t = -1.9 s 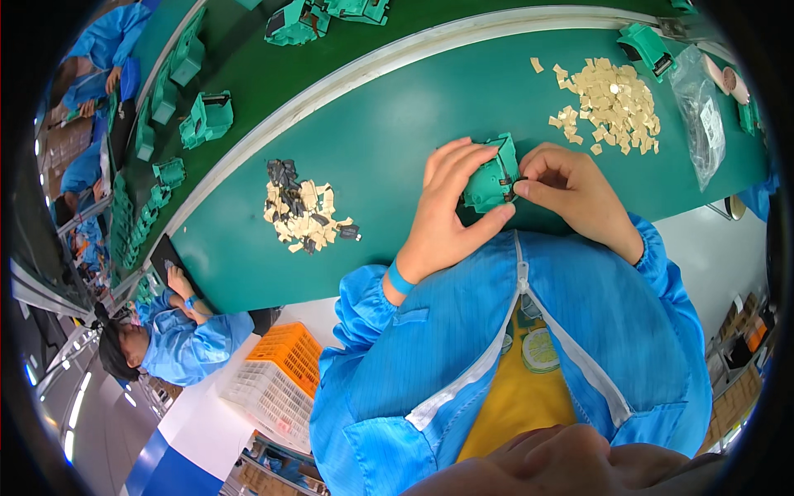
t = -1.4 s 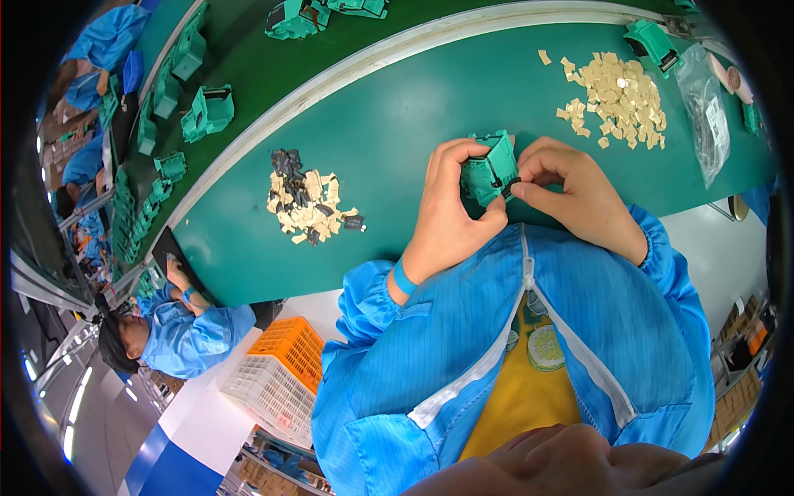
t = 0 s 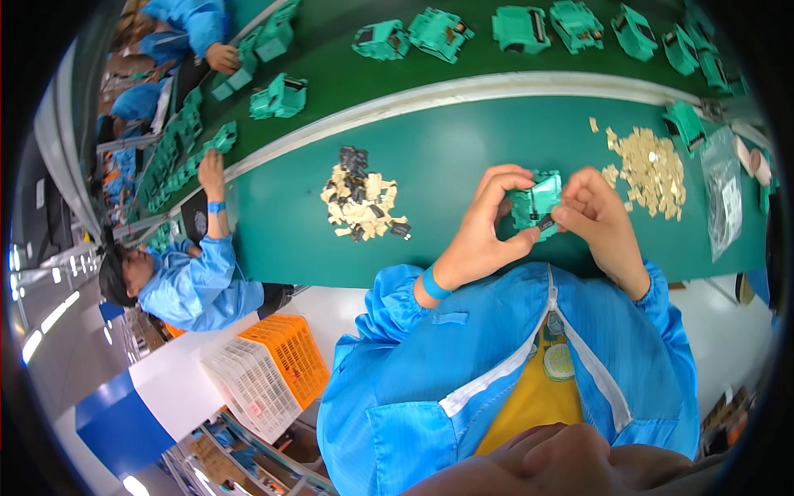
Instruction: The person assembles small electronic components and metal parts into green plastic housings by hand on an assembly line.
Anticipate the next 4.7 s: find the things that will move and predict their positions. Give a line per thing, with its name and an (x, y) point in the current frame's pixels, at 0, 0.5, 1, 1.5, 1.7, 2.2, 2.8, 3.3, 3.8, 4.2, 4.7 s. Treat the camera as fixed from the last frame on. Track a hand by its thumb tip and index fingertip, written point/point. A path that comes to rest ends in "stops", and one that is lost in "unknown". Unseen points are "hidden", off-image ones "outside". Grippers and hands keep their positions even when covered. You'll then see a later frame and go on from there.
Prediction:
green plastic housing: (536, 205) (328, 71) (312, 84) stops
green plastic housing: (440, 33) (440, 33) (429, 37) (458, 82) (502, 144) (541, 140) (536, 188) (543, 187) stops
small black component with ribbon cable: (401, 229) (401, 229) (401, 229) (401, 229) (401, 229) (401, 229) (409, 221) (431, 212) (422, 210) (442, 196) (558, 213)
left hand: (532, 235)/(531, 182) (357, 78)/(326, 60) (436, 48)/(410, 28) (467, 96)/(425, 68) (521, 165)/(476, 133) (387, 227)/(382, 226) (404, 221)/(398, 221) (419, 215)/(422, 214) (378, 207)/(384, 204) (403, 196)/(405, 193) (512, 210)/(511, 202)
right hand: (553, 211)/(567, 197) (581, 176)/(578, 174) (573, 187)/(573, 188) (569, 196)/(570, 197) (554, 198)/(553, 191) (550, 190)/(544, 160) (563, 191)/(563, 185) (452, 211)/(458, 204) (433, 214)/(429, 206) (429, 201)/(433, 205) (528, 204)/(521, 209)

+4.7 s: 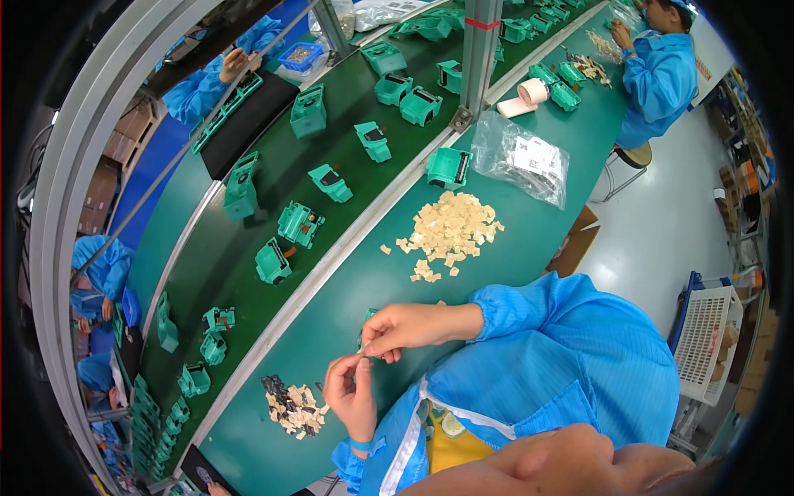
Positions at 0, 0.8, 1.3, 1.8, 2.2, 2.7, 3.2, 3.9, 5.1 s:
small black component with ribbon cable: (362, 351) (371, 335) (370, 329) (373, 330) (378, 315) (422, 248) (404, 276) (404, 287) hidden
left hand: (363, 361)/(359, 357) (373, 336)/(367, 333) (375, 334)/(368, 326) (381, 333)/(378, 329) (355, 331)/(353, 327) (413, 261)/(407, 251) (412, 282)/(411, 275) (412, 293)/(410, 288) (376, 283)/(370, 277)
right hand: (365, 352)/(370, 356) (389, 334)/(385, 335) (391, 323)/(380, 321) (392, 324)/(387, 321) (398, 312)/(390, 311) (438, 238)/(426, 229) (421, 269)/(417, 264) (424, 284)/(418, 279) (406, 233)/(408, 242)

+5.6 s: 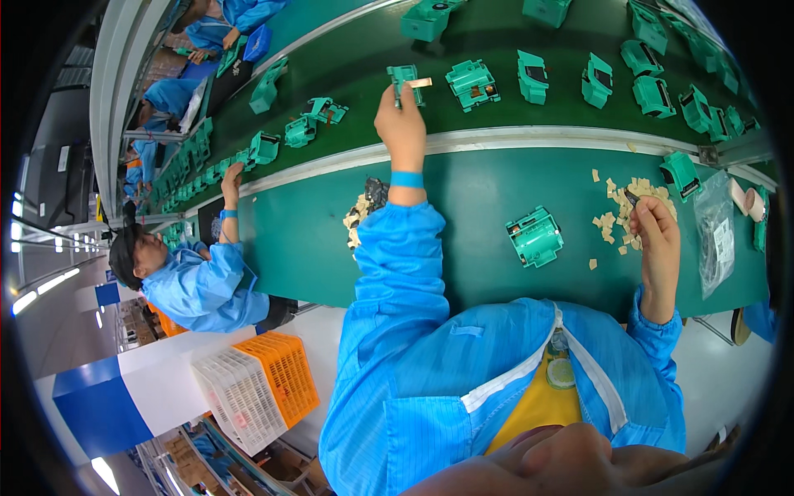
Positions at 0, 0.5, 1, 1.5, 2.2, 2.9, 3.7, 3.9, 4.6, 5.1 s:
green plastic housing: (535, 237) (535, 237) (535, 237) (535, 237) (535, 237) (554, 251) (536, 237) stops
green plastic housing: (404, 84) (448, 87) (449, 87) (566, 189) (571, 193) (573, 190) (583, 185) stops
green plastic housing: (471, 84) (471, 84) (471, 84) (471, 84) (467, 108) (453, 180) stops
small black component with ribbon cable: (631, 198) (622, 192) (621, 192) (617, 193) (621, 200) (596, 229) (566, 260) stops
left hand: (414, 90)/(407, 87) (415, 91)/(433, 76) (416, 93)/(434, 78) (559, 164)/(562, 169) (481, 123)/(445, 91) (533, 284)/(546, 224) (539, 274)/(545, 230) (539, 275)/(545, 232) (542, 269)/(546, 232) (541, 267)/(545, 232)
right hand: (641, 205)/(633, 203) (632, 200)/(625, 196) (632, 200)/(624, 196) (628, 199)/(621, 195) (629, 210)/(623, 205) (573, 218)/(587, 163) (560, 267)/(568, 263) stops

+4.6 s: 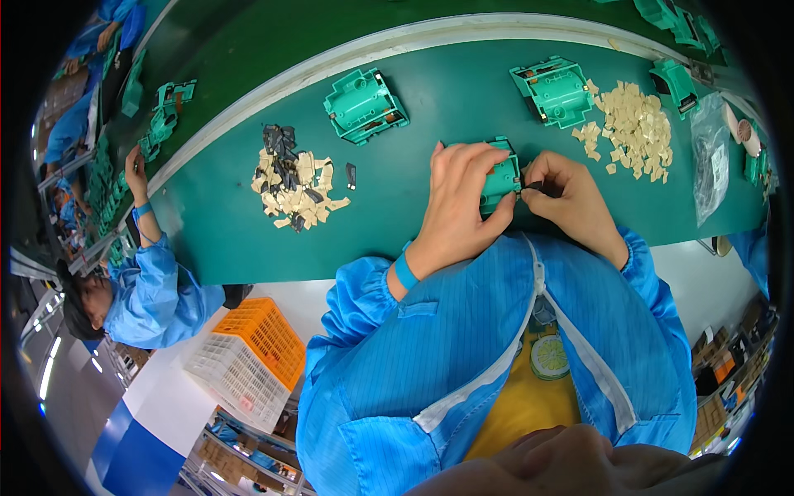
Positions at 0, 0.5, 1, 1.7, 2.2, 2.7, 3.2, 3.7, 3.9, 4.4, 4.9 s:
green plastic housing: (500, 176) (501, 175) (501, 175) (501, 175) (499, 177) (502, 182) (496, 186) (499, 185) (506, 174) (268, 28) (241, 51)
small black component with ribbon cable: (532, 186) (533, 186) (534, 186) (526, 187) (520, 190) (521, 199) (509, 207) (511, 199) (518, 186) hidden hidden
left hand: (506, 200)/(506, 154) (504, 198)/(504, 154) (505, 198)/(505, 155) (505, 198)/(502, 156) (507, 205)/(501, 153) (507, 218)/(497, 160) (496, 217)/(484, 165) (489, 210)/(486, 159) (507, 217)/(498, 134) (296, 33)/(268, 16) (357, 176)/(341, 171)
right hand: (525, 196)/(533, 190) (525, 197)/(533, 191) (525, 197)/(534, 191) (530, 192)/(539, 191) (532, 188)/(537, 182) (526, 200)/(530, 204) (519, 207)/(523, 208) (519, 195)/(530, 170) (530, 174)/(536, 144) (552, 142)/(547, 140) (538, 113)/(553, 62)

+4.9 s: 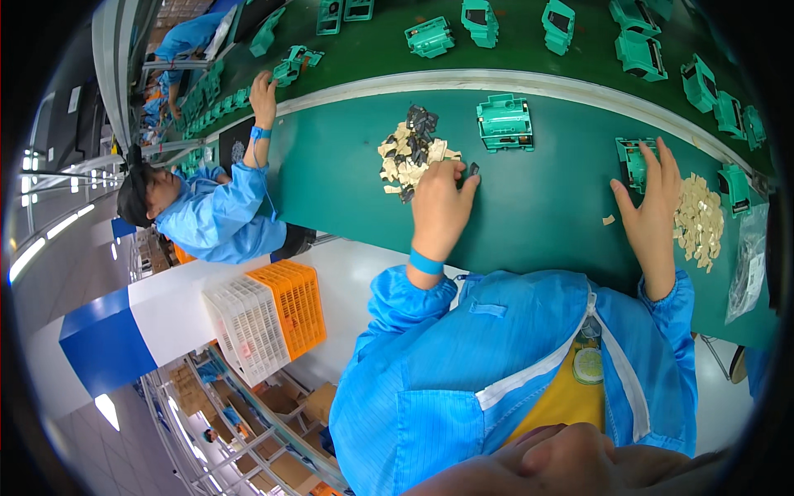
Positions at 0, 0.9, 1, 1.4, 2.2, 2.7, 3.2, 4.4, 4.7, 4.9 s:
green plastic housing: (636, 162) (623, 177) stops
small black component with ribbon cable: (473, 171) (601, 217) (603, 215) (614, 205) (645, 216) (692, 217) (681, 208) (672, 212) stops
left hand: (471, 178)/(459, 169) (582, 209)/(585, 200) (588, 210)/(592, 200) (598, 204)/(606, 186) (635, 210)/(648, 207) (680, 193)/(680, 186) (673, 215)/(674, 206) (655, 202)/(667, 192) (652, 215)/(659, 205) (655, 220)/(662, 211)
right hand: (626, 180)/(647, 142) (613, 217)/(615, 207) (610, 218)/(611, 212) (635, 207)/(625, 211) (651, 220)/(648, 216) (695, 229)/(693, 217) (689, 223)/(691, 213) (700, 206)/(694, 218) (676, 204)/(671, 220) (674, 207)/(668, 224)

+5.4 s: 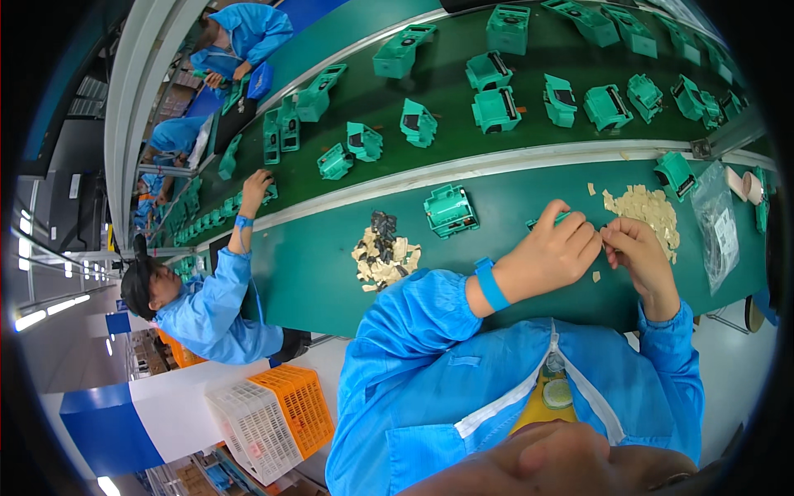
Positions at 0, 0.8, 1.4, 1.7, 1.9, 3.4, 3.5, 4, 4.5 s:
green plastic housing: (548, 221) (548, 245) (551, 244) (551, 244) (551, 243) (550, 243) (550, 243) (535, 250) (524, 254)
small black component with ribbon cable: (602, 233) (575, 246) (579, 247) (579, 247) (577, 249) (574, 248) (575, 248) (558, 261) (544, 264)
left hand: (582, 247)/(590, 236) (551, 272)/(548, 216) (555, 262)/(551, 220) (553, 259)/(550, 218) (553, 260)/(550, 218) (554, 260)/(547, 221) (553, 260)/(547, 220) (544, 270)/(529, 222) (529, 277)/(518, 232)
right hand: (604, 228)/(604, 242) (572, 250)/(577, 251) (574, 254)/(581, 252) (572, 255)/(579, 254) (571, 255)/(578, 255) (571, 250)/(576, 252) (571, 252)/(574, 254) (557, 264)/(559, 265) (546, 268)/(550, 269)

